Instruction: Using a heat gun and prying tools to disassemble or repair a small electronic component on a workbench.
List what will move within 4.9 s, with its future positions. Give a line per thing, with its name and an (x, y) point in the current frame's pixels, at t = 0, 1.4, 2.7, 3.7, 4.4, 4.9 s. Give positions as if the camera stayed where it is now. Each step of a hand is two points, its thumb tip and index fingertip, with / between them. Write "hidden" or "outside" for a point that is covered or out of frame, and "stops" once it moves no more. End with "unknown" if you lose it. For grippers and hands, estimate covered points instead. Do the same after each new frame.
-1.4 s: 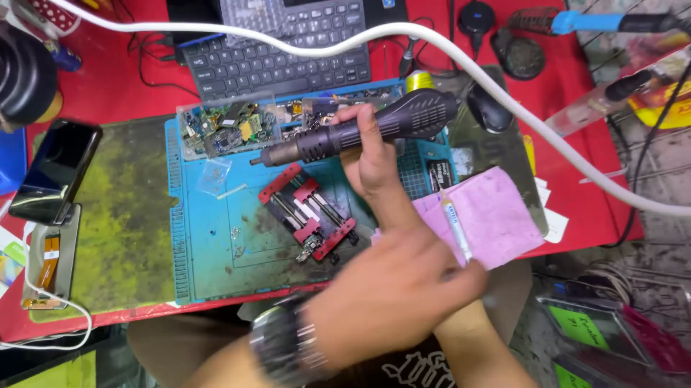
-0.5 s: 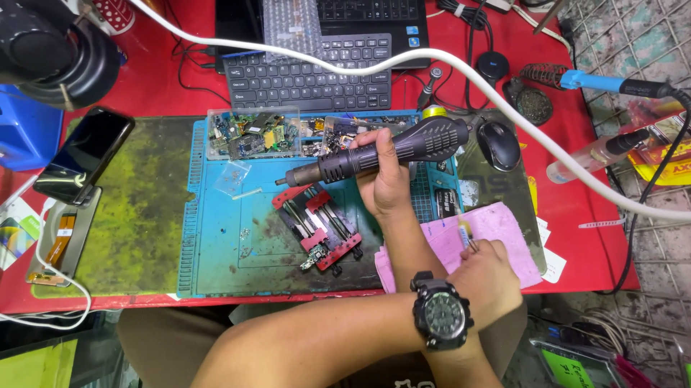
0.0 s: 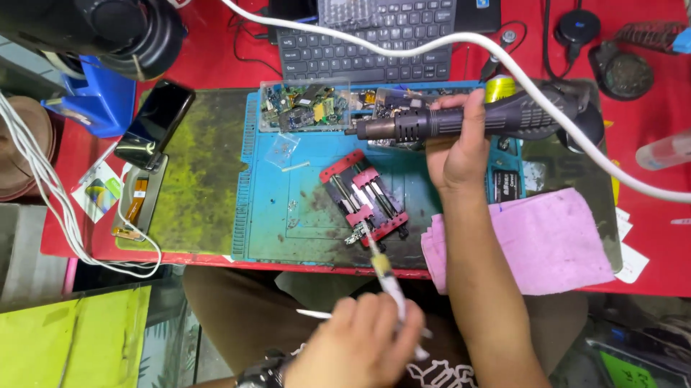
black heat gun: (470, 120) (462, 123) (453, 124) (461, 126) (466, 144) (459, 152)
white flux syringe: (391, 286) (379, 287) (435, 292) (538, 239) stops
metal tweezers: (324, 315) (320, 299) (360, 301) (320, 240) (296, 236) (302, 246)
left hand: (399, 323)/(406, 305) (377, 303)/(387, 297) (447, 323)/(448, 314) (327, 254)/(344, 246) (306, 232)/(310, 226) (316, 241)/(317, 235)
right hand: (480, 95)/(454, 108) (476, 98)/(446, 111) (469, 96)/(441, 111) (483, 101)/(449, 113) (422, 156)/(423, 162) (405, 167)/(410, 173)

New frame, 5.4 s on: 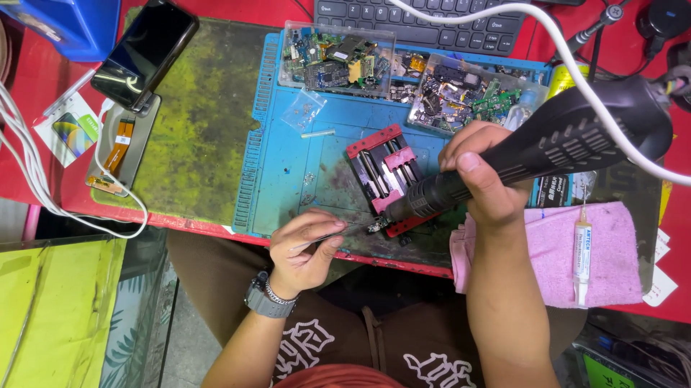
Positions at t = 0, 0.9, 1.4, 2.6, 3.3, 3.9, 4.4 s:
black heat gun: (524, 160) (513, 171) (512, 176) (513, 178) (515, 165) (522, 166) (522, 166)
right hand: (458, 157)/(453, 168) (442, 169)/(439, 178) (444, 175)/(442, 182) (448, 179)/(447, 187) (453, 161)/(449, 173) stops

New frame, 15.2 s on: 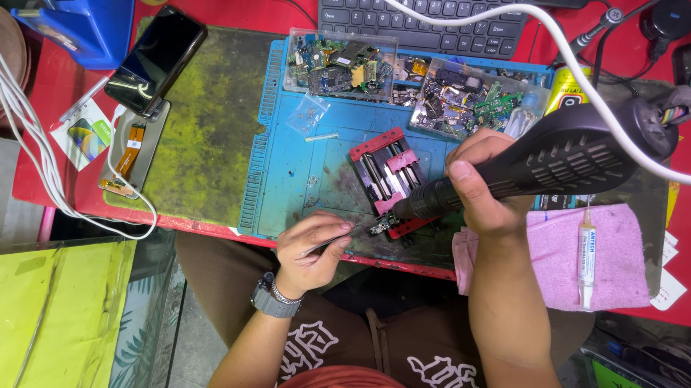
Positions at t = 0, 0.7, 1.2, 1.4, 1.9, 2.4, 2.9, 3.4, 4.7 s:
black heat gun: (524, 166) (524, 166) (522, 165) (523, 166) (523, 165) (524, 165) (526, 165) (532, 163) (559, 148)
metal tweezers: (330, 239) (331, 238) (331, 238) (331, 238) (331, 239) (332, 238) (332, 238) (333, 238) (297, 230)
left hand: (348, 235)/(349, 231) (348, 235)/(349, 231) (348, 235)/(349, 231) (347, 235)/(350, 231) (348, 234)/(349, 230) (348, 234)/(349, 230) (348, 234)/(349, 230) (347, 235)/(349, 231) (309, 229)/(310, 224)
right hand: (453, 159)/(456, 177) (454, 158)/(456, 176) (452, 159)/(455, 176) (454, 157)/(456, 174) (454, 156)/(456, 174) (456, 157)/(457, 175) (455, 158)/(458, 174) (467, 152)/(465, 169) (572, 119)/(539, 130)

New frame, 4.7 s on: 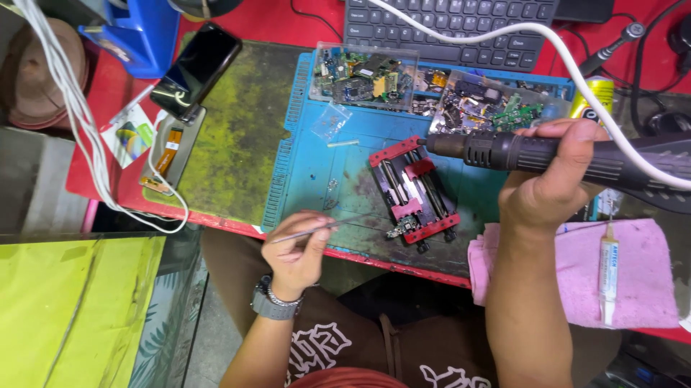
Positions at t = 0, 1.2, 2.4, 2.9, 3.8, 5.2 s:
black heat gun: (572, 157) (556, 156) (557, 164) (547, 167) (544, 169) (540, 180)
metal tweezers: (315, 228) (285, 207) (358, 230) (357, 233) stops
left hand: (326, 228)/(327, 224) (288, 211)/(286, 203) (368, 230)/(369, 223) (370, 229)/(371, 224) stops
right hand: (584, 129)/(553, 140) (573, 127)/(543, 141) (484, 165)/(483, 179) (479, 167)/(478, 181) (473, 171)/(474, 183) (467, 178)/(469, 190)

